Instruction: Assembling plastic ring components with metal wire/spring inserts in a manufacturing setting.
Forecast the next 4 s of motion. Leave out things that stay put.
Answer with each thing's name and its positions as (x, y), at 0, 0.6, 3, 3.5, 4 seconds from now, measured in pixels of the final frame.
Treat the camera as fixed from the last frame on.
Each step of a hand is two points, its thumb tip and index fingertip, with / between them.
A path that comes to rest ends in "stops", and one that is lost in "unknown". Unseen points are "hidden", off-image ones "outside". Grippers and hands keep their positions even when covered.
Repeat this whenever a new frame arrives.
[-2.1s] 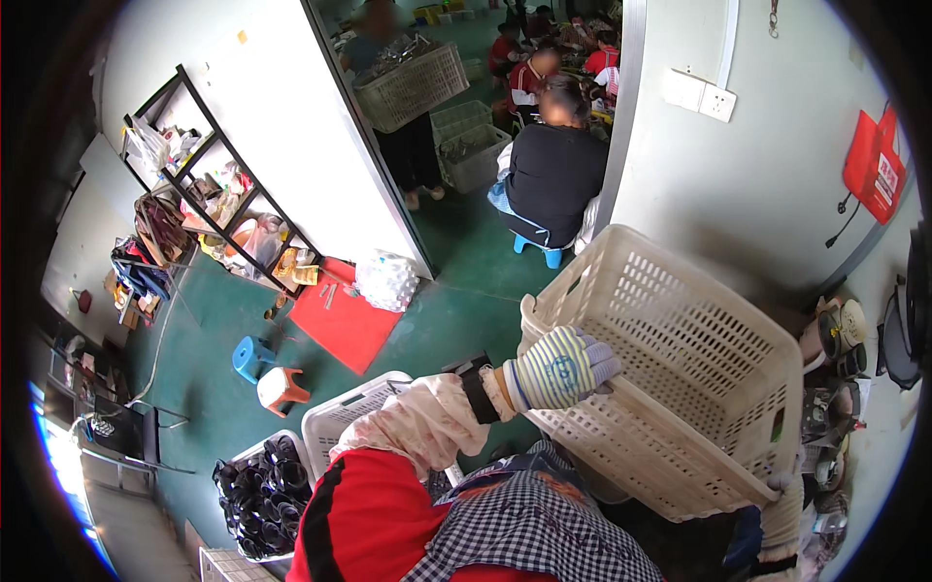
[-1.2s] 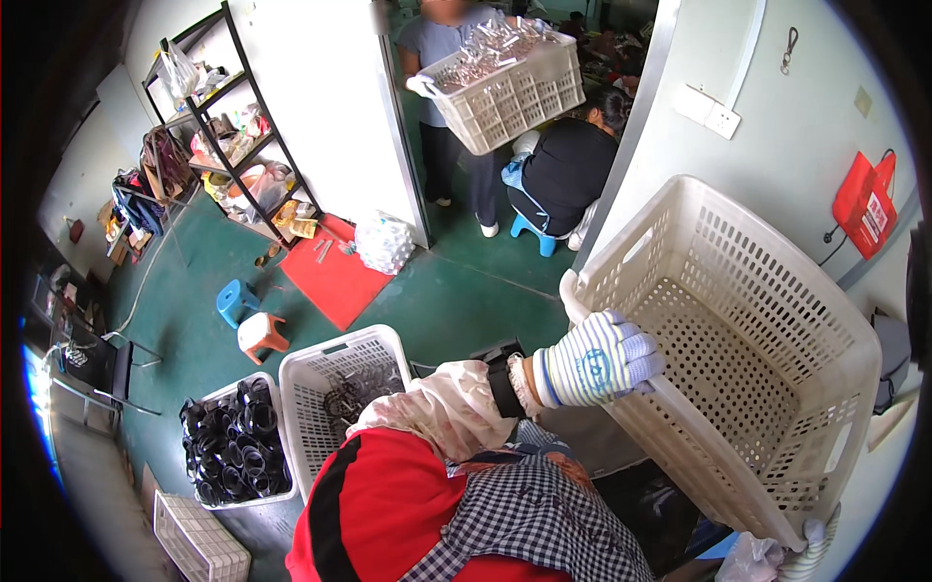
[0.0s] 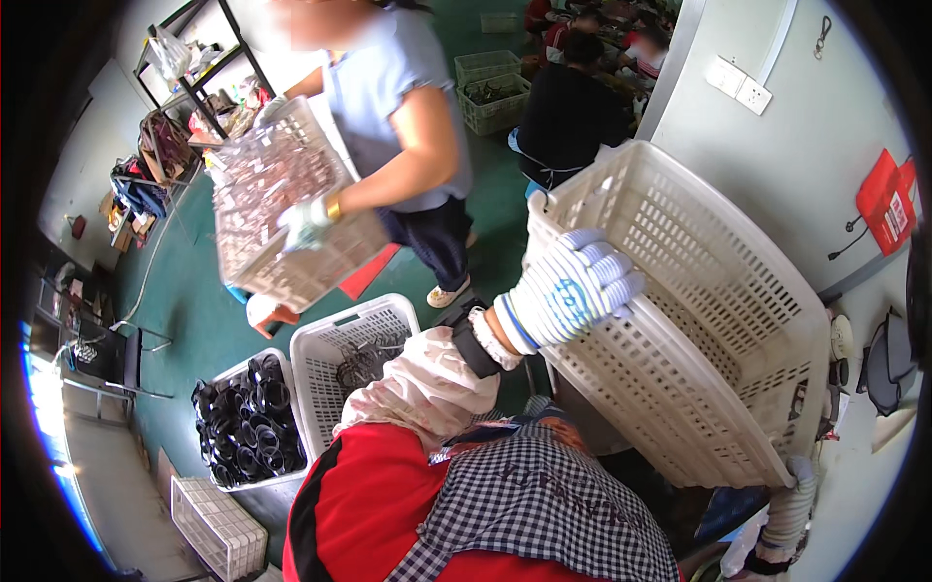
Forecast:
empty white plastic basket: (681, 313) (628, 289) (444, 79) hidden hidden
left hand: (622, 314)/(640, 284) (607, 138)/(628, 179) (400, 379)/(381, 359) (417, 578)/outside outside
right hand: (802, 463)/(793, 454) (718, 435)/(708, 414) (482, 339)/(487, 331) (517, 314)/(517, 310) (366, 391)/(374, 387)

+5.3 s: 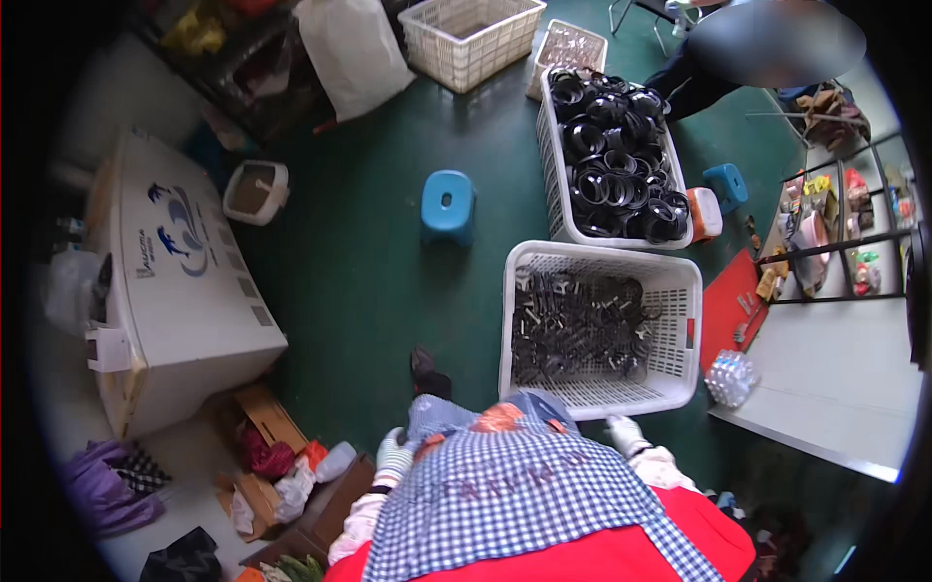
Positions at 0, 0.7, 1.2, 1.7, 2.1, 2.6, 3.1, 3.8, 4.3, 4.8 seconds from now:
white basket of black rings: (615, 157) (615, 157) (615, 157) (615, 157) (615, 157) (615, 157) (615, 157) (615, 157) (608, 146) (617, 176)
left hand: (415, 440)/(403, 428) (361, 295)/(363, 290) (371, 189)/(370, 187) (481, 88)/(471, 91) (461, 73)/(452, 83) (527, 120)/(526, 123) (548, 122)/(538, 134) (544, 62)/(548, 67) (554, 83)/(556, 74) (585, 70)/(592, 72)
right hand: (603, 424)/(606, 416) (508, 318)/(516, 317) (515, 263)/(516, 272) (502, 225)/(504, 228) (500, 209)/(490, 216) (445, 297)/(431, 291) (449, 300)/(441, 295) (514, 291)/(510, 290) (597, 285)/(596, 295) (587, 257)/(576, 266)

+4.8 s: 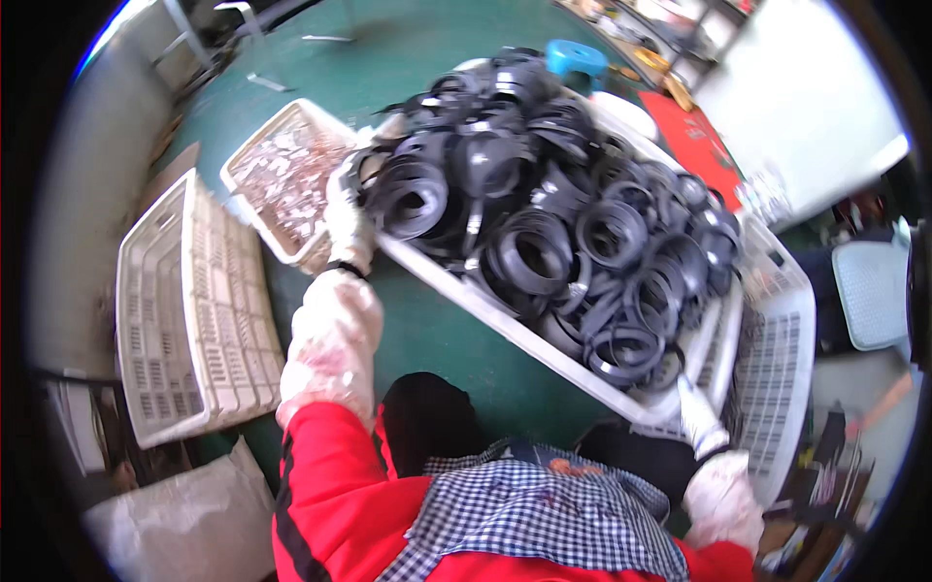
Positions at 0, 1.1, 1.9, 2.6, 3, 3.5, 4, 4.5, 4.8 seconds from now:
white basket of black rings: (550, 233) (538, 240) (536, 219) (572, 240) (548, 236) (566, 228) (552, 203) stops
cream basket of metal wire inserts: (288, 180) (288, 180) (288, 180) (310, 167) (283, 188) (305, 254) (317, 274) stops
bunch of metal wire inserts: hidden hidden hidden hidden hidden hidden (297, 258) (285, 241) (269, 238)
left hand: (344, 178)/(351, 166) (430, 234)/(424, 236) (443, 224)/(404, 221) (344, 219)/(338, 204) (298, 236)/(300, 234) (294, 358)/(294, 352) (296, 317)/(238, 278) (296, 292)/(282, 255) (278, 292)/(260, 259)
right hand: (683, 379)/(672, 389) (593, 434)/(569, 446) (650, 347)/(639, 350) (662, 378)/(663, 381) (673, 381)/(670, 388) (668, 374)/(674, 380) (345, 325)/(346, 218) (317, 278)/(335, 210) (302, 263)/(302, 212)

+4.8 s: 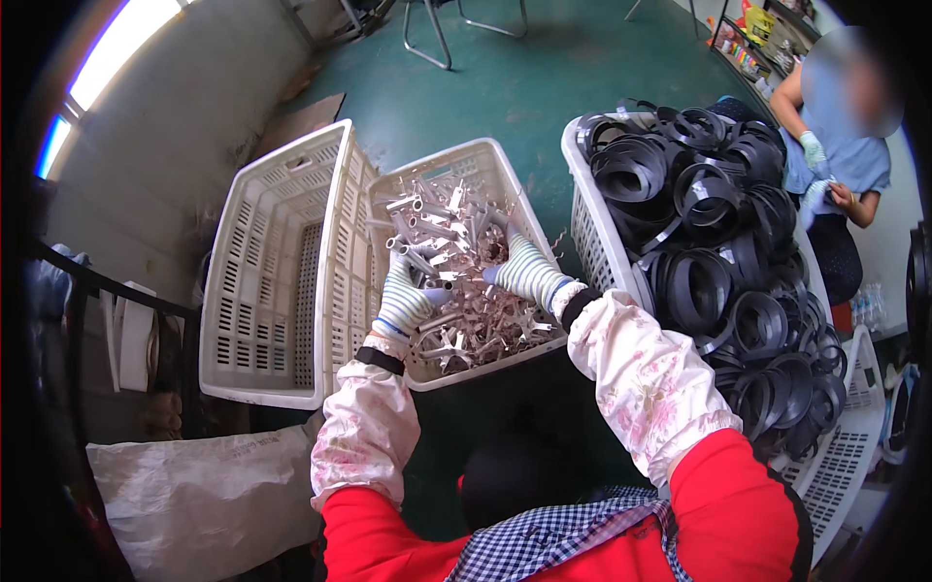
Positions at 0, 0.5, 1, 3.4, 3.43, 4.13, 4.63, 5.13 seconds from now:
bunch of metal wire inserts: (449, 233) (395, 146) (845, 156) (817, 318) stops
three-pronged metal wire insert: hidden hidden hidden (739, 495) (739, 496) (727, 428) (758, 429) (769, 443)
black plastic ring: hidden hidden hidden (805, 419) (805, 419) (780, 377) (800, 433) (800, 432)
left hand: (445, 295)/(430, 252) (373, 223)/(364, 152) (814, 214)/(820, 132) (738, 526)/(753, 438) (736, 532)/(757, 440) (737, 422)/(736, 354) (762, 460)/(774, 388) (785, 463)/(784, 357)
right hand: (480, 272)/(488, 215) (449, 200)/(481, 111) (835, 209)/(831, 135) (769, 495)/(758, 479) (768, 493)/(757, 476) (755, 383)/(761, 371) (822, 432)/(827, 418) (786, 494)/(846, 438)

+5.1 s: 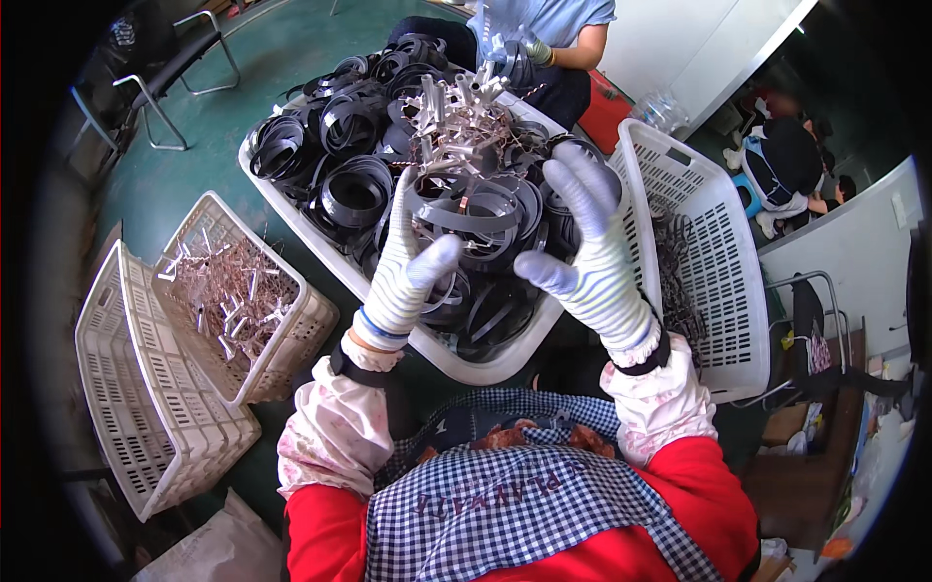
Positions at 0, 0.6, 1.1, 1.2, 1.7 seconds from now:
black plastic ring: (469, 215) (461, 234) (449, 236) (463, 208) (443, 227)
left hand: (463, 252)/(415, 177) (377, 223)/(428, 182) (357, 224)/(410, 176) (379, 228)/(403, 172) (427, 235)/(431, 204)
right hand: (500, 278)/(531, 172) (464, 295)/(478, 221) (473, 253)/(476, 222) (487, 238)/(489, 210) (465, 262)/(466, 216)

